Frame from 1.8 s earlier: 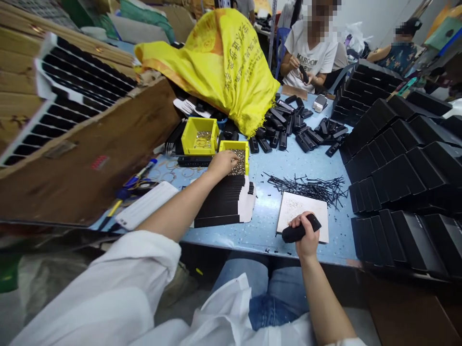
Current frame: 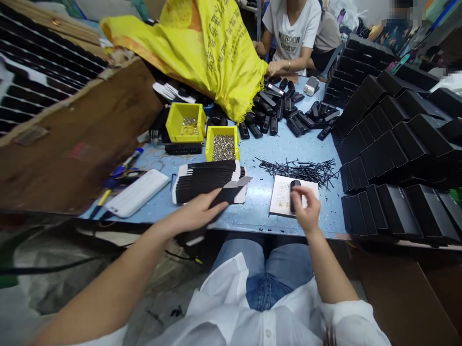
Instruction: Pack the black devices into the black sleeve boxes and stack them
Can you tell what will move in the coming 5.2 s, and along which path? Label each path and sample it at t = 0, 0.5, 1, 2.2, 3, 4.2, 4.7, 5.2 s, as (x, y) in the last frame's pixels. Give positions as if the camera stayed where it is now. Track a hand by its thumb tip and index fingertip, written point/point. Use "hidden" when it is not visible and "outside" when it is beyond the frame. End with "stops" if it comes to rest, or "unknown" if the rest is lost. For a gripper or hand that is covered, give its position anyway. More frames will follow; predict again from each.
black handheld device: (295, 196) (295, 192) (295, 192) (243, 193) (252, 193) hidden hidden hidden
black sleeve box: (220, 202) (256, 218) (262, 214) (244, 198) (251, 198) (270, 206) hidden hidden
left hand: (229, 208)/(231, 200) (259, 238)/(261, 206) (272, 227)/(261, 187) (252, 204)/(240, 188) (257, 208)/(243, 181) unknown
right hand: (289, 195)/(291, 185) (275, 218)/(274, 214) (267, 212)/(260, 203) (261, 155)/(260, 155) (264, 187)/(262, 179) (268, 222)/(282, 185) (338, 172)/(344, 156) (272, 132)/(276, 126)

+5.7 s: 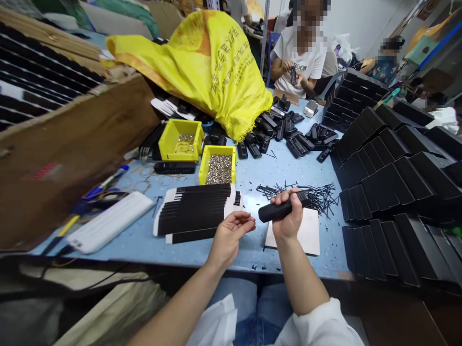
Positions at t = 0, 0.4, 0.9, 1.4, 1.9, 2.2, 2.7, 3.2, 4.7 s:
black handheld device: (280, 208) (279, 220) (304, 236) (303, 236) (303, 236) (303, 236) (303, 234) (284, 242) (245, 239)
black sleeve box: hidden hidden hidden (217, 260) (243, 261) (243, 265) (232, 259) (245, 244) (243, 241)
left hand: (253, 222)/(249, 217) (256, 236)/(246, 234) (223, 239)/(224, 222) (231, 248)/(235, 237) (243, 274)/(247, 250) (258, 269)/(243, 228) (228, 240)/(226, 221) (236, 242)/(243, 238) (247, 250)/(243, 224)
right hand: (293, 197)/(293, 195) (290, 206)/(290, 207) (284, 230)/(287, 229) (270, 239)/(269, 226) (263, 246)/(258, 241) (254, 262)/(244, 243) (306, 238)/(294, 231) (274, 252)/(288, 222) (258, 227)/(260, 226)

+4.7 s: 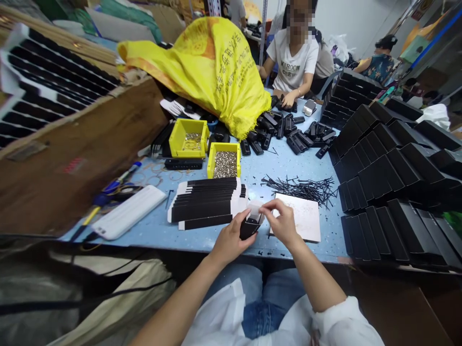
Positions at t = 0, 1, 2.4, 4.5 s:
black sleeve box: (250, 224) (362, 245) hidden hidden
black handheld device: (293, 145) (293, 145) (294, 158) (309, 211)
left hand: (253, 233)/(249, 211) (291, 225)/(283, 203) unknown
right hand: (264, 210)/(265, 210) (358, 265)/(377, 234) (295, 161)/(298, 159) (249, 240)/(251, 226)

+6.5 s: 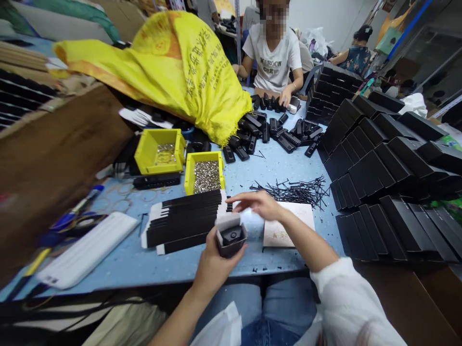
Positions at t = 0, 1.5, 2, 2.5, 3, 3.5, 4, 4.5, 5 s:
black sleeve box: (231, 240) (246, 237) (454, 226) hidden hidden hidden hidden hidden hidden
black handheld device: (241, 152) (241, 152) (241, 152) (238, 150) (267, 198) (284, 226) (297, 221) (296, 225) (296, 225)
black sleeve box: hidden hidden hidden hidden hidden hidden (169, 244) (227, 256) (242, 259)
left hand: (242, 245)/(220, 224) (259, 236)/(240, 211) unknown
right hand: (239, 205)/(233, 193) (247, 260)/(254, 222) (442, 228)/outside (241, 157)/(241, 152) (276, 201)/(276, 192) (294, 212)/(293, 213) (296, 211)/(302, 201) (236, 269)/(242, 260) (248, 252)/(239, 238)

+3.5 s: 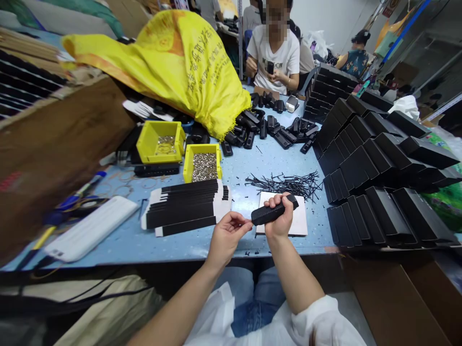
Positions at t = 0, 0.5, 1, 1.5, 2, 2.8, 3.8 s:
black handheld device: (274, 210) (289, 210) (285, 210) (285, 210) (285, 210) (220, 216) hidden
black sleeve box: hidden (166, 226) (220, 235) (233, 237) (221, 243) (221, 224) (234, 221)
left hand: (253, 224)/(246, 223) (197, 221)/(195, 212) (230, 253)/(225, 221) (247, 242)/(231, 205) (223, 222)/(217, 203) (230, 230)/(214, 212) (243, 227)/(226, 196)
right hand: (283, 197)/(283, 199) (287, 200)/(295, 192) (228, 246)/(234, 240) (239, 230)/(231, 219) (286, 219)/(273, 214) (250, 149)/(250, 144) (234, 223)/(230, 211)

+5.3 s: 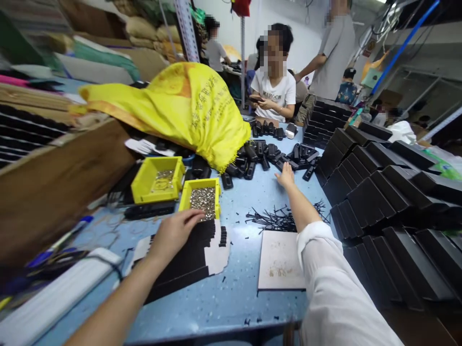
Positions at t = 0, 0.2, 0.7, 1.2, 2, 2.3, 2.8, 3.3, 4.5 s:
black handheld device: (280, 165) (277, 175) (275, 246) (277, 262) (289, 248) (291, 262) (291, 262) (291, 262) (235, 286)
black sleeve box: hidden hidden hidden hidden (168, 280) (211, 339) (239, 307) (223, 343) (230, 286)
left hand: (202, 221)/(203, 220) (209, 250)/(212, 250) (244, 267)/(238, 264) (247, 280)/(234, 281) (188, 281)/(184, 268) (231, 337)/(237, 290) (248, 333)/(242, 286) (249, 312)/(241, 255) (236, 290)/(220, 263)
right hand: (277, 175)/(284, 164) (280, 182)/(282, 176) (281, 238)/(278, 235) (288, 245)/(282, 249) (283, 250)/(294, 231) (222, 315)/(224, 294) (242, 295)/(241, 264) (243, 308)/(237, 285) (252, 256)/(249, 239)

